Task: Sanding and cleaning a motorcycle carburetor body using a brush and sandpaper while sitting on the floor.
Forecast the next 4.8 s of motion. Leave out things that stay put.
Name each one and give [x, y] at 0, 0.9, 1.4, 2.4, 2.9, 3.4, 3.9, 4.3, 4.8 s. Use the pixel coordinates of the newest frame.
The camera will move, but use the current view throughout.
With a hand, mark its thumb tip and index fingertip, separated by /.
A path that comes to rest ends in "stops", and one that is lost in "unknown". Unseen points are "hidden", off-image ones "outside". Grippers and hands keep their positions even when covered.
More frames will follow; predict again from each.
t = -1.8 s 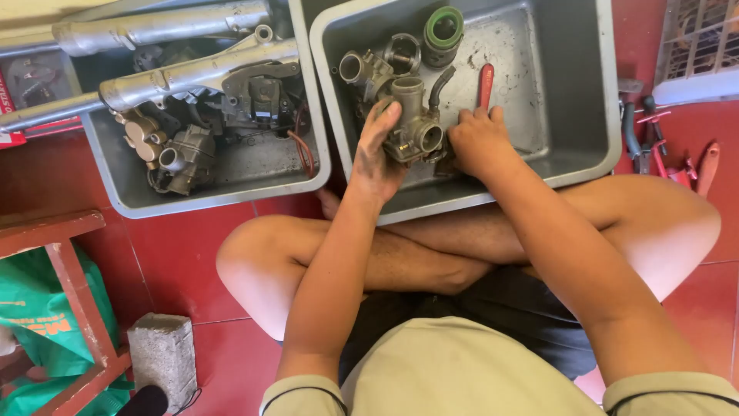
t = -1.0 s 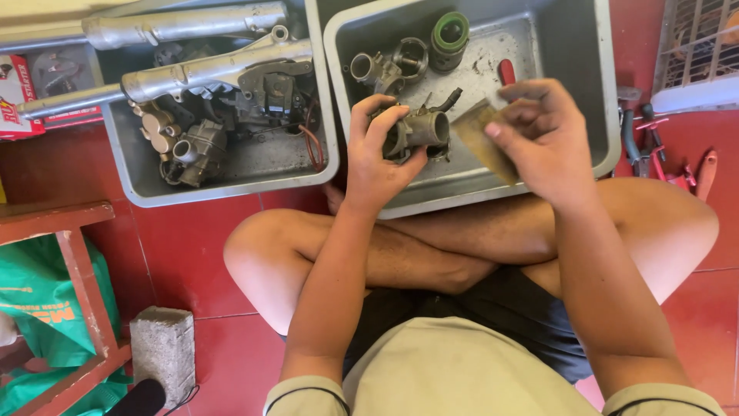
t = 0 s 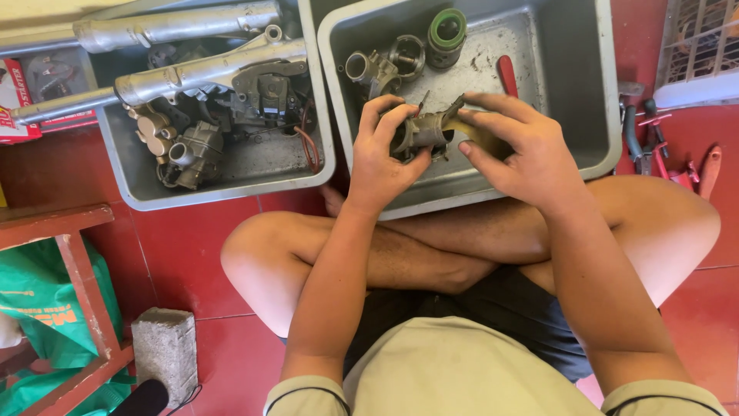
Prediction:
grey metal carburetor body with black hose: [420, 132] [417, 128] [418, 131] [417, 151] [413, 144] [413, 142] [405, 140] [399, 188] [423, 200]
piece of sandpaper: [476, 132] [465, 134] [469, 127] [456, 157] [461, 155] [452, 148] [465, 136] [476, 140] [450, 161]
left hand: [426, 141]/[414, 107] [428, 138]/[411, 105] [424, 142]/[410, 113] [406, 169]/[422, 124] [405, 163]/[416, 121] [408, 162]/[416, 119] [413, 159]/[399, 122] [383, 116]/[423, 140] [445, 162]/[446, 175]
right hand: [463, 142]/[461, 116] [449, 143]/[453, 113] [453, 152]/[454, 140] [474, 172]/[436, 165] [451, 195]/[445, 157] [444, 162]/[450, 133] [465, 154]/[471, 108] [458, 161]/[460, 118] [446, 149]/[449, 147]

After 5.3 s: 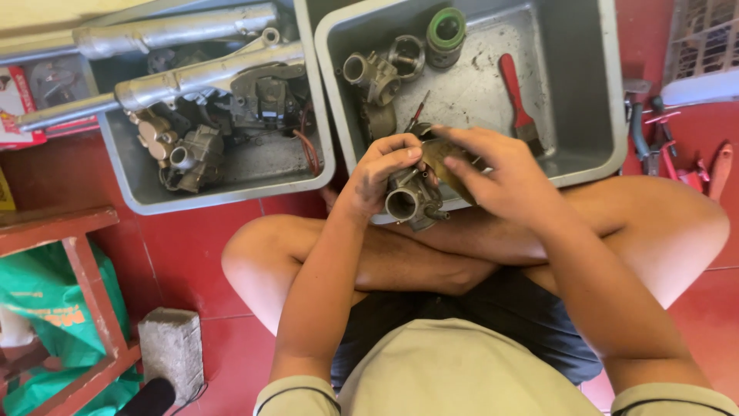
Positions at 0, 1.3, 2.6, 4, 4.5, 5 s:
grey metal carburetor body with black hose: [411, 196] [404, 169] [403, 158] [410, 127] [402, 121] [409, 120]
piece of sandpaper: [446, 164] [464, 127] [444, 161] hidden [440, 171] [441, 177]
left hand: [427, 151]/[430, 165] [406, 120]/[415, 140] [396, 118]/[400, 127] [372, 113]/[387, 105] [358, 102]/[395, 100] [387, 96]/[397, 103]
right hand: [441, 159]/[443, 138] [474, 128]/[461, 121] [447, 176]/[443, 173] [454, 154]/[456, 168] [432, 178]/[457, 206] [410, 206]/[424, 174]

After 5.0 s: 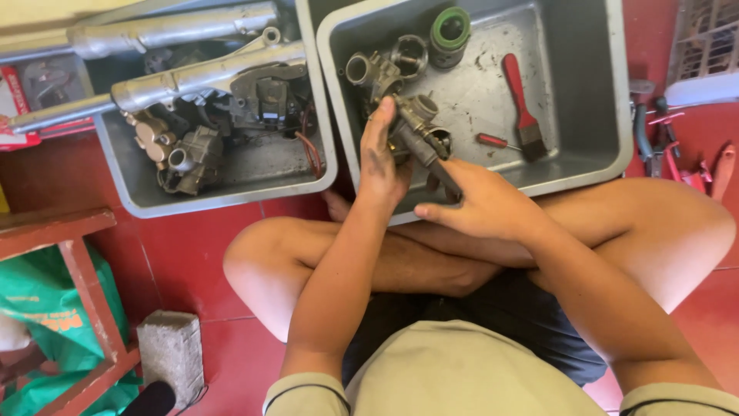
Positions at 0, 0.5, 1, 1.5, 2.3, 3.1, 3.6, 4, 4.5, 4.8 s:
grey metal carburetor body with black hose: [412, 124] [410, 129] [402, 124] [419, 118] [406, 126] [394, 125] [388, 120] [394, 122] [403, 126] [395, 126]
piece of sandpaper: [445, 180] [436, 179] [435, 175] [436, 177] [437, 181] [469, 133] [425, 183] [438, 184] [439, 178] [430, 174]
left hand: [390, 99]/[400, 106] [387, 91]/[398, 102] [355, 101]/[400, 101] [388, 91]/[401, 76] [396, 94]/[391, 90] [352, 95]/[403, 103] [331, 94]/[404, 105] [352, 88]/[402, 95] [378, 92]/[374, 100] [376, 94]/[387, 99]
right hand: [414, 210]/[427, 178] [422, 187]/[419, 172] [424, 183]/[417, 165] [458, 163]/[456, 173] [432, 175]/[427, 164] [482, 165]/[455, 149] [448, 170]/[420, 154] [451, 167]/[430, 163] [450, 176]/[424, 152] [424, 176]/[425, 204]

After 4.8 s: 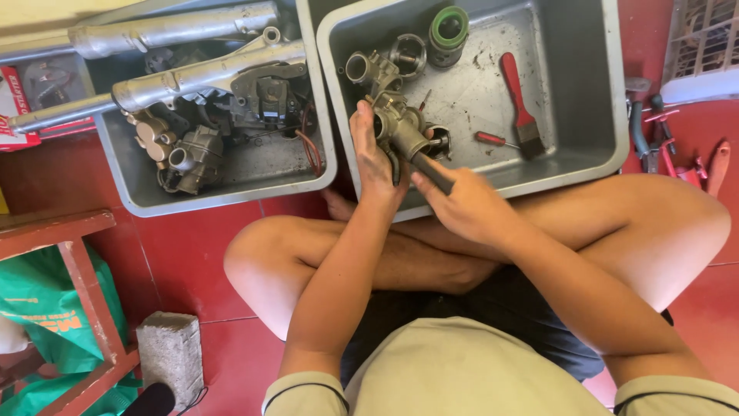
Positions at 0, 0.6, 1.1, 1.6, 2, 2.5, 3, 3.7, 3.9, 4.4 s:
grey metal carburetor body with black hose: [398, 125] [418, 132] [416, 127] [414, 127] [411, 135] [418, 135] [422, 137] [407, 128] [398, 126] [385, 122]
piece of sandpaper: [433, 173] [436, 183] [441, 174] [438, 181] [430, 192] [436, 193] [442, 189] [438, 180] [438, 177] [481, 164]
left hand: [380, 92]/[391, 98] [404, 93]/[395, 99] [408, 88]/[401, 97] [401, 91]/[396, 106] [400, 94]/[393, 109] [407, 91]/[402, 108] [406, 97]/[401, 117] [362, 102]/[402, 93] [349, 105]/[389, 87] [332, 109]/[385, 94]
right hand: [427, 175]/[427, 202] [448, 186]/[443, 173] [453, 185]/[447, 168] [453, 189]/[435, 156] [444, 212]/[429, 177] [448, 215]/[434, 178] [459, 225]/[437, 184] [426, 194]/[417, 196] [435, 191]/[413, 184] [472, 179]/[453, 187]

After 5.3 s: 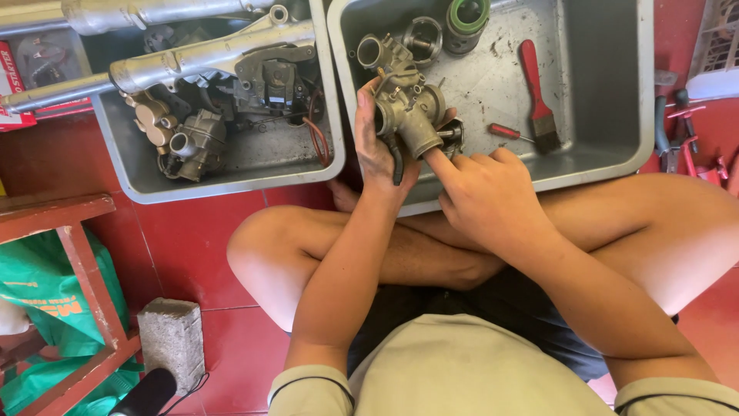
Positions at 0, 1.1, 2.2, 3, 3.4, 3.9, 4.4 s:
grey metal carburetor body with black hose: [408, 116] [394, 108] [404, 115] [412, 118] [434, 112] [431, 124] [425, 122]
piece of sandpaper: hidden [430, 164] [442, 170] [450, 175] [470, 162] [447, 174] [441, 175]
left hand: [360, 91]/[394, 76] [339, 90]/[397, 82] [354, 92]/[390, 91] [355, 120]/[368, 107] [393, 91]/[400, 77] [412, 106]/[400, 98] [399, 107]/[399, 104]
right hand: [458, 184]/[440, 162] [429, 176]/[430, 165] [429, 176]/[431, 147] [419, 193]/[428, 153] [455, 170]/[453, 163] [445, 184]/[452, 171] [438, 185]/[444, 167]

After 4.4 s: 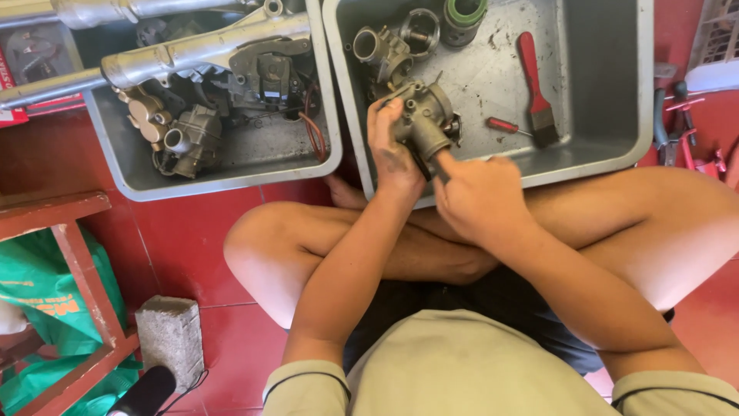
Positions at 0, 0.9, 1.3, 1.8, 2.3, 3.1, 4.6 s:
piece of sandpaper: [439, 170] [447, 171] [440, 176] [439, 176] [436, 176] [444, 180] [466, 158]
left hand: [396, 102]/[396, 98] [385, 101]/[391, 105] [390, 107]/[394, 111] [395, 92]/[412, 94] [397, 95]/[409, 100] [392, 110]/[413, 90] [423, 70]/[439, 78]
right hand: [436, 181]/[442, 162] [441, 185]/[435, 172] [425, 191]/[444, 210] [436, 191]/[436, 164] [449, 187]/[439, 160] [456, 198]/[444, 166] [446, 150]/[450, 150]

